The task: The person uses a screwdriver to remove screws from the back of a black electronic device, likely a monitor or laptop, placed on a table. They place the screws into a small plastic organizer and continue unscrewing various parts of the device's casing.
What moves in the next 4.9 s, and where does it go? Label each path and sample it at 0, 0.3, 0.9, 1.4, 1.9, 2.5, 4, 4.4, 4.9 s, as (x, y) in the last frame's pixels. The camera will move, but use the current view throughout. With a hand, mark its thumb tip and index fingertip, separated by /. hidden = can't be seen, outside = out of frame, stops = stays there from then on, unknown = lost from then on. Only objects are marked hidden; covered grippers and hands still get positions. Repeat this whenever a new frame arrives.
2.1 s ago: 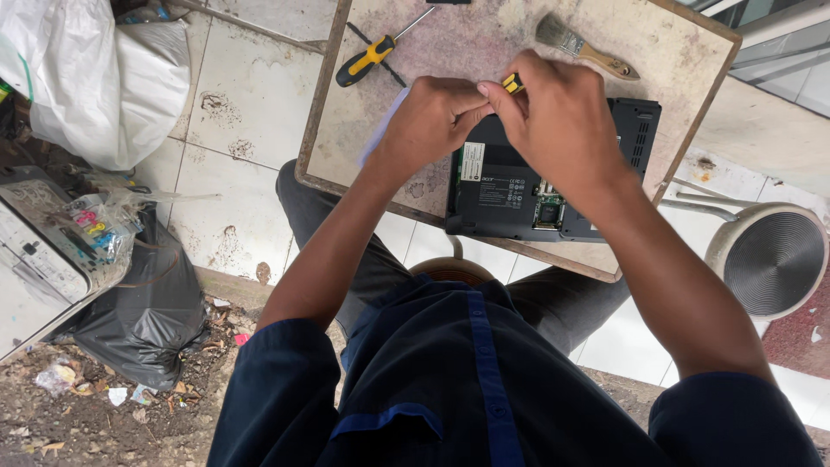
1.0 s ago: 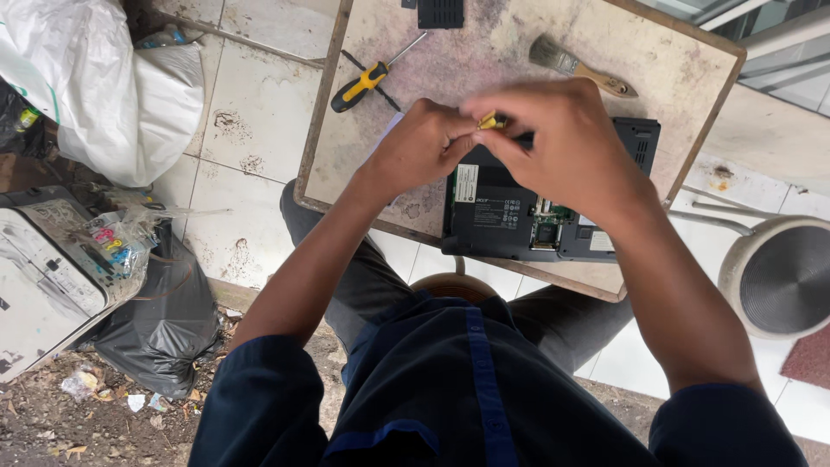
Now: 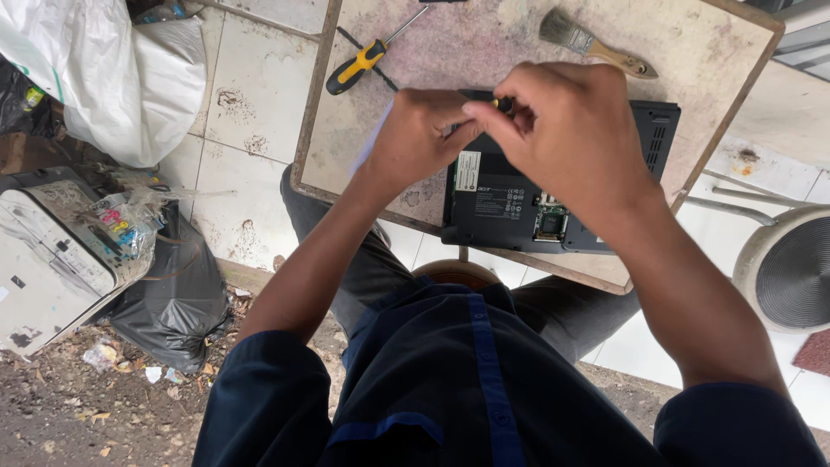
yellow and black striped long screwdriver: (501, 104) (494, 110) (507, 111) (474, 112) (486, 97) (497, 114) (480, 121) (472, 122) (504, 110)
clear plastic screw organizer box: (355, 193) (355, 193) (355, 193) (355, 193) (355, 193) (355, 193) (355, 193) (367, 184) (378, 176)
left hand: (488, 117)/(466, 133) (494, 123)/(494, 128) (497, 125)/(490, 131) (476, 129)/(474, 135) (482, 123)/(479, 125) (484, 125)/(476, 130) (475, 133)/(473, 140) (467, 130)/(477, 134) (478, 130)/(473, 136)
right hand: (465, 113)/(507, 113) (470, 120)/(496, 108) (492, 118)/(490, 108) (481, 126)/(457, 106) (473, 108)/(497, 93) (467, 105)/(472, 100) (479, 140)/(466, 115) (458, 134)/(479, 123) (480, 118)/(499, 110)

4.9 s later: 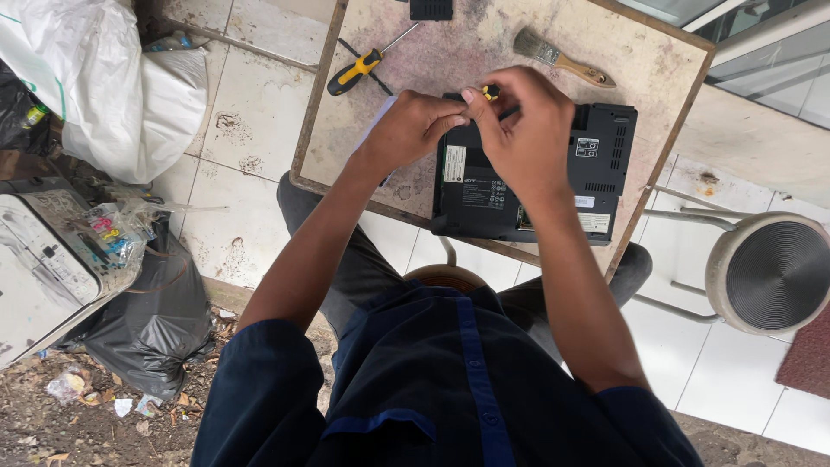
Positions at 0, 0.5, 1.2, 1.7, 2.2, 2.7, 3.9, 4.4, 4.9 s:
yellow and black striped long screwdriver: (486, 93) (481, 120) (448, 120) (453, 122) (467, 118) (471, 117) (483, 113) (491, 121) (499, 131)
clear plastic screw organizer box: (387, 145) (388, 137) (386, 140) (388, 140) (390, 137) (383, 140) (375, 126) (375, 125) (384, 139)
left hand: (464, 117)/(460, 125) (377, 120)/(377, 88) (380, 114)/(380, 94) (382, 118)/(384, 95) (390, 123)/(379, 82) (418, 158)/(414, 136) (405, 121)/(394, 108) (411, 121)/(403, 117) (419, 135)/(408, 132)
right hand: (466, 89)/(482, 86) (476, 115)/(471, 110) (443, 117)/(434, 111) (449, 120)/(440, 112) (470, 115)/(464, 110) (476, 113)/(465, 110) (493, 109)/(482, 109) (503, 118)/(490, 119) (513, 130)/(501, 132)

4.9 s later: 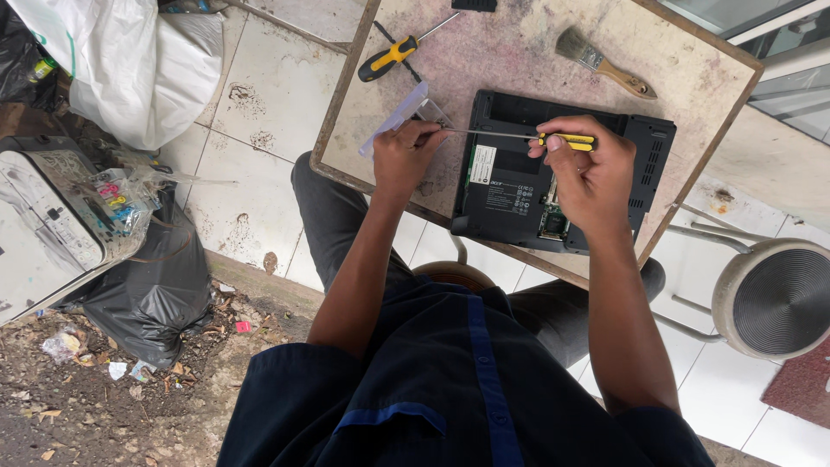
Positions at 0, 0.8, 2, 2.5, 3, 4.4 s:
yellow and black striped long screwdriver: (539, 137) (556, 151) (653, 166) (639, 196) (686, 241) (591, 75)
left hand: (446, 130)/(435, 127) (463, 132)/(454, 129) (519, 136)/(510, 134) (528, 161)/(512, 159) (577, 182)/(576, 184) (507, 149)/(500, 125)
right hand: (555, 139)/(541, 139) (571, 153)/(556, 146) (675, 165)/(655, 161) (650, 203)/(642, 190) (709, 246)/(698, 241) (598, 67)/(601, 68)

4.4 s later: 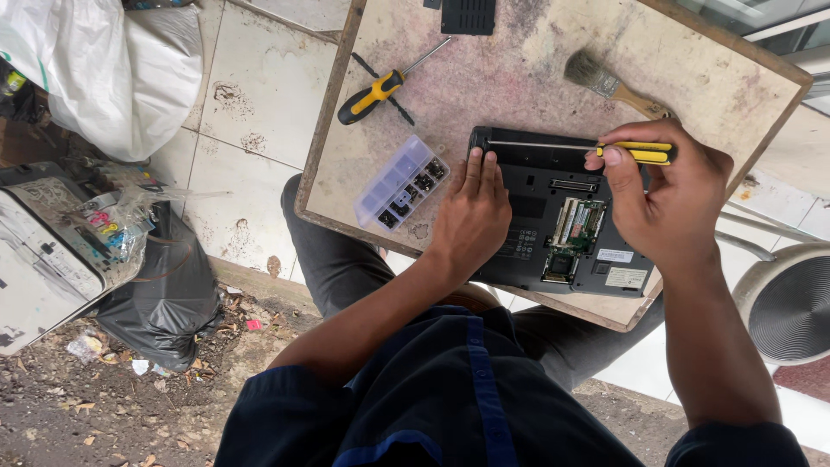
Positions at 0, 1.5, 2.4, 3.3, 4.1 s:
yellow and black striped long screwdriver: (600, 149) (528, 122) (550, 125) (527, 127) (536, 112)
left hand: (506, 193)/(499, 165) (522, 140)/(498, 146) (534, 139)/(489, 153) (520, 144)/(530, 150) (521, 127)/(490, 149)
right hand: (609, 142)/(612, 141) (514, 139)/(515, 125) (514, 118)/(539, 134) (506, 148)/(514, 131) (499, 124)/(552, 134)

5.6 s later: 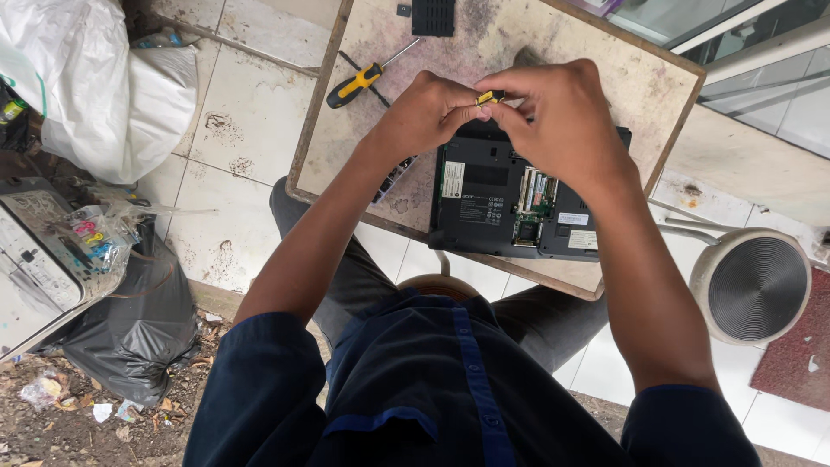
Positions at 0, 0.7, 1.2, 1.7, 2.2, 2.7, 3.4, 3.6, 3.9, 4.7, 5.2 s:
yellow and black striped long screwdriver: (488, 97) (491, 85) (467, 95) (477, 73) (480, 90) (492, 90) (457, 112) (442, 110) (440, 110) (462, 101) (517, 110)
clear plastic screw organizer box: (394, 174) (394, 174) (394, 174) (394, 174) (394, 174) (394, 174) (389, 159) (388, 160) (390, 162) (392, 155) (391, 163)
left hand: (488, 110)/(463, 121) (485, 108)/(491, 113) (474, 110)/(477, 117) (477, 102)/(480, 106) (475, 106)/(466, 117) (467, 110)/(480, 93) (368, 155)/(370, 138) (368, 154)/(367, 140) (371, 158)/(369, 140) (386, 175)/(378, 137) (438, 189)/(433, 175)
right hand: (487, 107)/(477, 89) (478, 97)/(480, 77) (466, 104)/(454, 85) (464, 84)/(454, 59) (468, 105)/(453, 79) (474, 88)/(478, 81) (451, 105)/(446, 109) (435, 104)/(435, 109) (433, 104)/(433, 107) (458, 92)/(456, 98) (523, 98)/(513, 108)

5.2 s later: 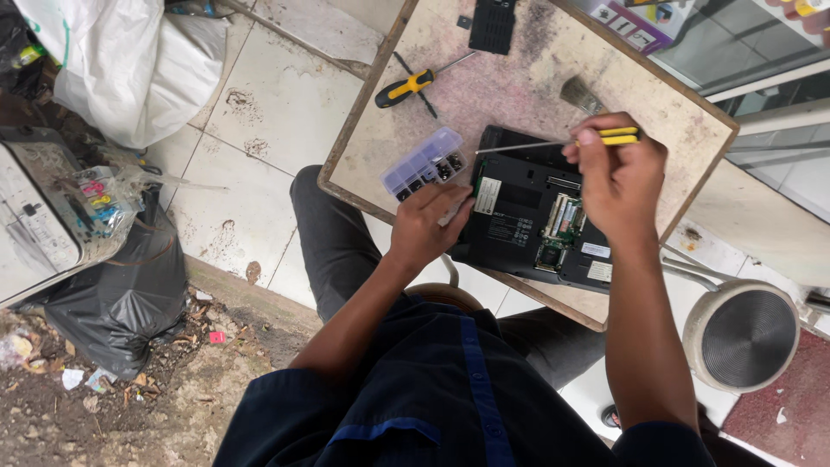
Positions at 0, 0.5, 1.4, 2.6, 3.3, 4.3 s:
yellow and black striped long screwdriver: (576, 140) (672, 198) (710, 224) (710, 283) (703, 307) (757, 222)
left hand: (474, 203)/(473, 189) (532, 192)/(535, 183) (556, 206)/(558, 196) (550, 208)/(562, 200) (590, 224)/(599, 229) (615, 213)/(617, 200)
right hand: (585, 130)/(572, 138) (694, 184)/(668, 191) (737, 217)/(710, 218) (728, 292)/(715, 279) (706, 319)/(702, 308) (767, 220)/(756, 219)

